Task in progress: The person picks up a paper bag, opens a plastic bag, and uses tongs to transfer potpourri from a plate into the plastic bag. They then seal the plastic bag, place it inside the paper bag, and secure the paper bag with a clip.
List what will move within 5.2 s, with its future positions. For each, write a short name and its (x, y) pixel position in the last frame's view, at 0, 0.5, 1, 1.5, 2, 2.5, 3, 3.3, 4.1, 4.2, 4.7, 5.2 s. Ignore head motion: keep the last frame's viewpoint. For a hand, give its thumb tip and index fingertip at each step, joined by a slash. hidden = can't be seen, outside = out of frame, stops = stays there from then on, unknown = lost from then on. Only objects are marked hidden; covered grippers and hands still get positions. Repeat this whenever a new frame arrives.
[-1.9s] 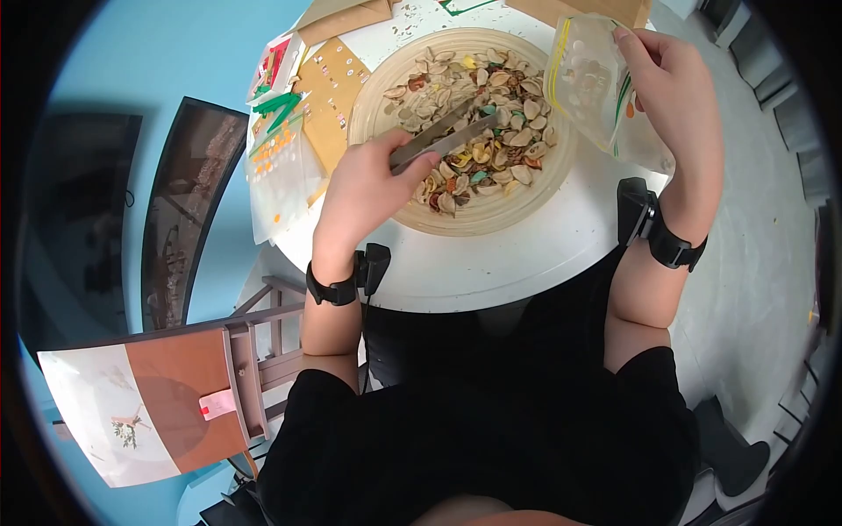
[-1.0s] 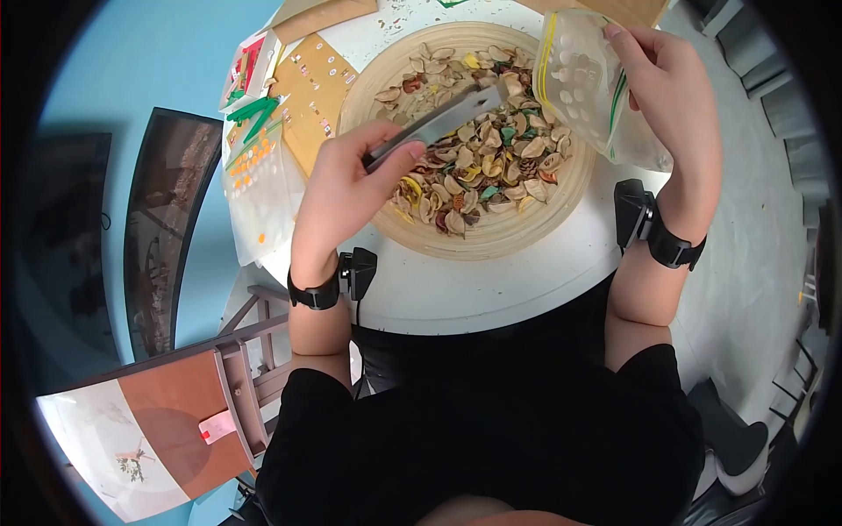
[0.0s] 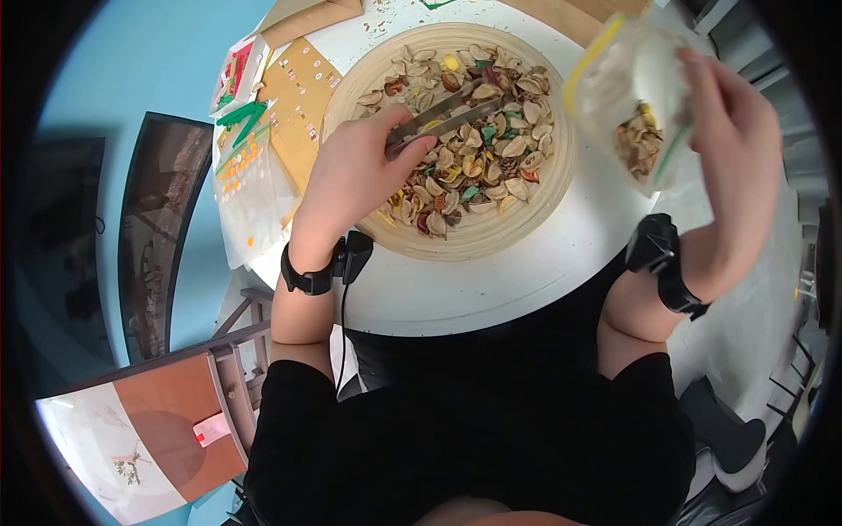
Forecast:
metal tongs: (438, 121) (414, 99) (379, 98) (409, 139) (399, 113) (389, 134) (385, 129) (409, 88) (411, 119) (411, 118) (400, 105) (387, 80)
clear zip bag with orange dots: (631, 105) (575, 99) (587, 90) (576, 92) (569, 93) (563, 95) stops
left hand: (427, 141)/(404, 129) (395, 130)/(382, 132) (371, 131)/(352, 129) (392, 156)/(376, 155) (380, 139)/(366, 135) (374, 156)/(353, 147) (365, 148)/(348, 143) (386, 124)/(371, 122) (398, 137)/(381, 131) (397, 138)/(381, 133) (390, 128)/(368, 125) (376, 123)/(360, 122)
right hand: (687, 57)/(687, 60) (597, 36)/(610, 44) (611, 32)/(619, 43) (595, 29)/(606, 40) (588, 29)/(601, 42) (580, 33)/(591, 41) (578, 34)/(588, 40) stops

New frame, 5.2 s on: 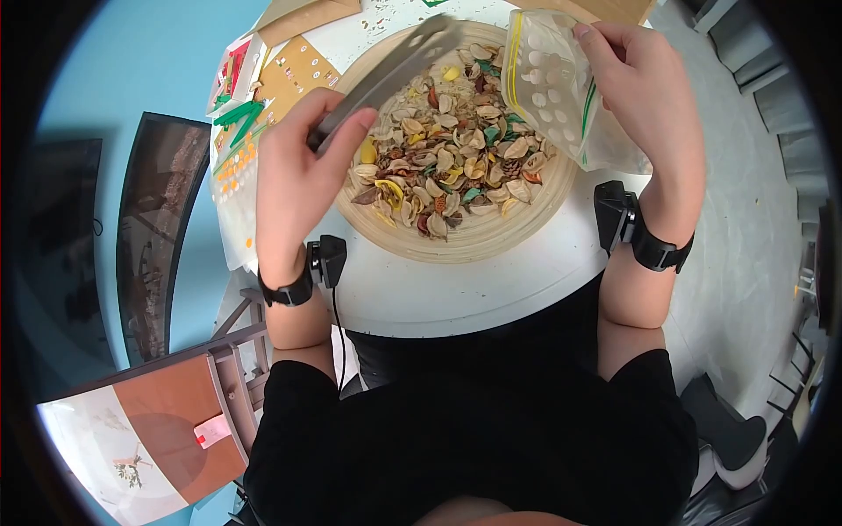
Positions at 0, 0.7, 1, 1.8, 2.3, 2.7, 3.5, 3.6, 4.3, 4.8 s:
metal tongs: (387, 78) (403, 111) (428, 147) (436, 96) (442, 126) (430, 131) (387, 75) (356, 79) (404, 181) (394, 155)
clear zip bag with orange dots: (562, 92) (578, 86) (577, 84) (571, 89) (599, 78) (593, 79) (583, 83) (602, 81) (618, 120) (607, 107)
left hand: (376, 122)/(359, 121) (392, 132)/(370, 138) (413, 165)/(393, 155) (414, 137)/(397, 126) (429, 147)/(405, 135) (421, 147)/(402, 138) (385, 116)/(367, 108) (351, 114)/(337, 114) (402, 209)/(372, 206) (384, 186)/(362, 191)
right hand: (577, 30)/(586, 39) (597, 23)/(600, 36) (592, 23)/(599, 37) (576, 25)/(585, 36) (630, 16)/(620, 22) (617, 16)/(612, 25) (616, 12)/(620, 40) (642, 15)/(638, 40) (672, 41)/(656, 74) (652, 32)/(645, 70)

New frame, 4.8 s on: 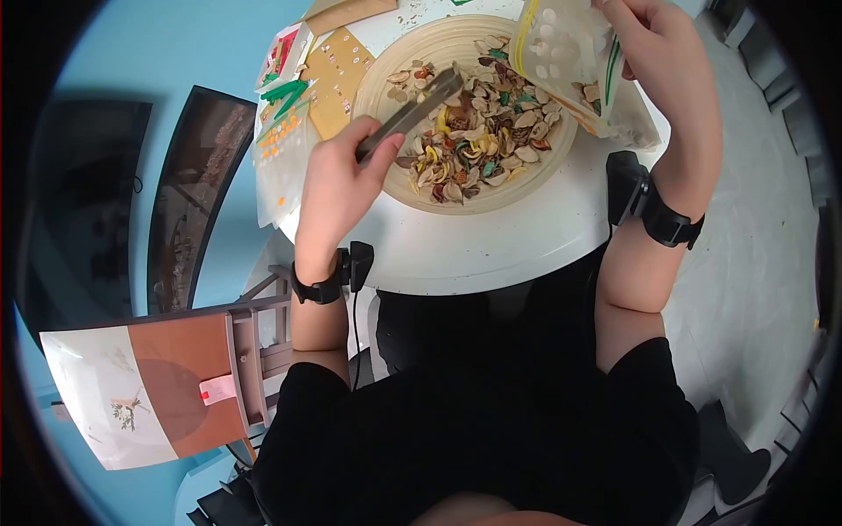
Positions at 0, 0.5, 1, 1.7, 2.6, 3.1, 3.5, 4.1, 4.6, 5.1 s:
metal tongs: (409, 116) (438, 71) (441, 131) (409, 85) (446, 155) (447, 145) (440, 133) (424, 118) (456, 115) (419, 80)
left hand: (399, 140)/(381, 145) (428, 106)/(404, 108) (438, 152)/(413, 148) (396, 114)/(383, 124) (437, 178)/(412, 168) (438, 171)/(414, 168) (425, 160)/(403, 161) (420, 143)/(394, 141) (448, 138)/(429, 138) (409, 116)/(392, 122)

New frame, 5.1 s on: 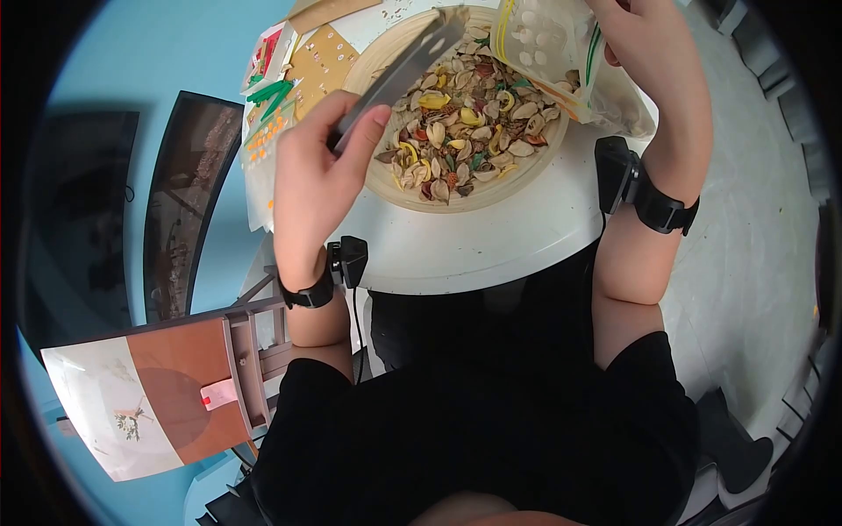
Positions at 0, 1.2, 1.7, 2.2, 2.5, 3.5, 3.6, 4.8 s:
metal tongs: (399, 76) (452, 130) (445, 123) (479, 67) (433, 140) (432, 63) (455, 53) (390, 120)
clear zip bag with orange dots: (562, 57) (595, 63) (590, 61) (590, 66) (585, 62) (577, 62) (575, 63) (566, 65)
left hand: (389, 114)/(373, 121) (446, 158)/(420, 151) (433, 150)/(416, 153) (452, 105)/(429, 101) (423, 170)/(402, 167) (419, 107)/(400, 105) (434, 99)/(411, 94) (384, 149)/(361, 149)
right hand: outside/(604, 23) outside/(621, 18) outside/(616, 14) outside/(606, 12) outside/(613, 13) outside/(602, 11) outside/(599, 10) outside/(589, 6)

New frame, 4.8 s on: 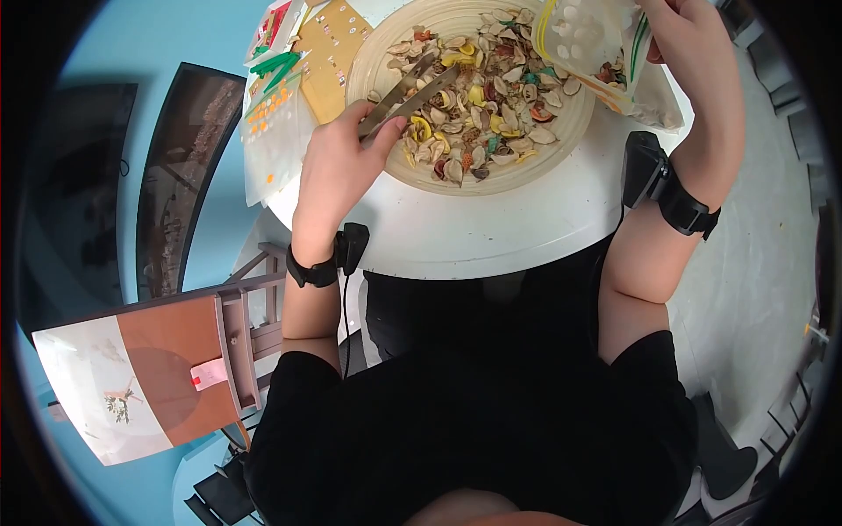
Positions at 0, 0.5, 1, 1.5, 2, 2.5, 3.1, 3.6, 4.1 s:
metal tongs: (404, 96) (394, 85) (439, 34) (393, 95) hidden hidden hidden (299, 190) (299, 190)
clear zip bag with orange dots: (601, 55) (599, 55) (605, 49) (619, 88) (441, 370) (337, 379) (305, 324) (343, 346) (377, 335)
left hand: (398, 124)/(372, 123) (383, 110)/(363, 119) (430, 71)/(403, 71) (384, 125)/(349, 93) (316, 327)/(331, 276) (226, 320)/(250, 308) (236, 291)/(260, 281) (273, 329)/(293, 326) (294, 312)/(309, 315)
right hand: outside/(629, 2) outside/(626, 5) outside/(634, 4) (688, 6)/(680, 40) (436, 351)/(451, 285) (358, 425)/(436, 419) (322, 326)/(388, 364) (430, 357)/(464, 354) (486, 338)/(513, 344)

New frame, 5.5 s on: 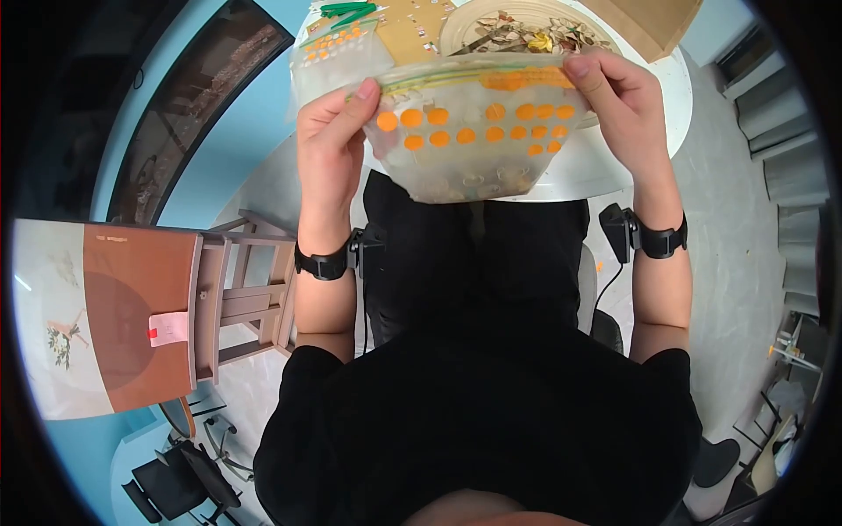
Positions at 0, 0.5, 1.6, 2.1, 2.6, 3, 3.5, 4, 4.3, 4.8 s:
clear zip bag with orange dots: (476, 131) (450, 129) (500, 170) (524, 183) (529, 187) (512, 183) (500, 184) (489, 114) (468, 81) (453, 67)
left hand: (359, 80)/(395, 93) (342, 87)/(378, 115) (494, 136)/(478, 129) (499, 149)/(477, 143) (484, 156)/(470, 156) (464, 151)/(447, 154) (460, 142)/(440, 149) (430, 66)/(427, 76) (378, 64)/(394, 74) (365, 110)/(357, 73)
right hand: (564, 59)/(557, 82) (544, 71)/(539, 94) (512, 136)/(520, 133) (558, 143)/(564, 142) (573, 156)/(584, 154) (536, 147)/(551, 145) (496, 140)/(511, 137) (493, 57)/(497, 58) outside outside

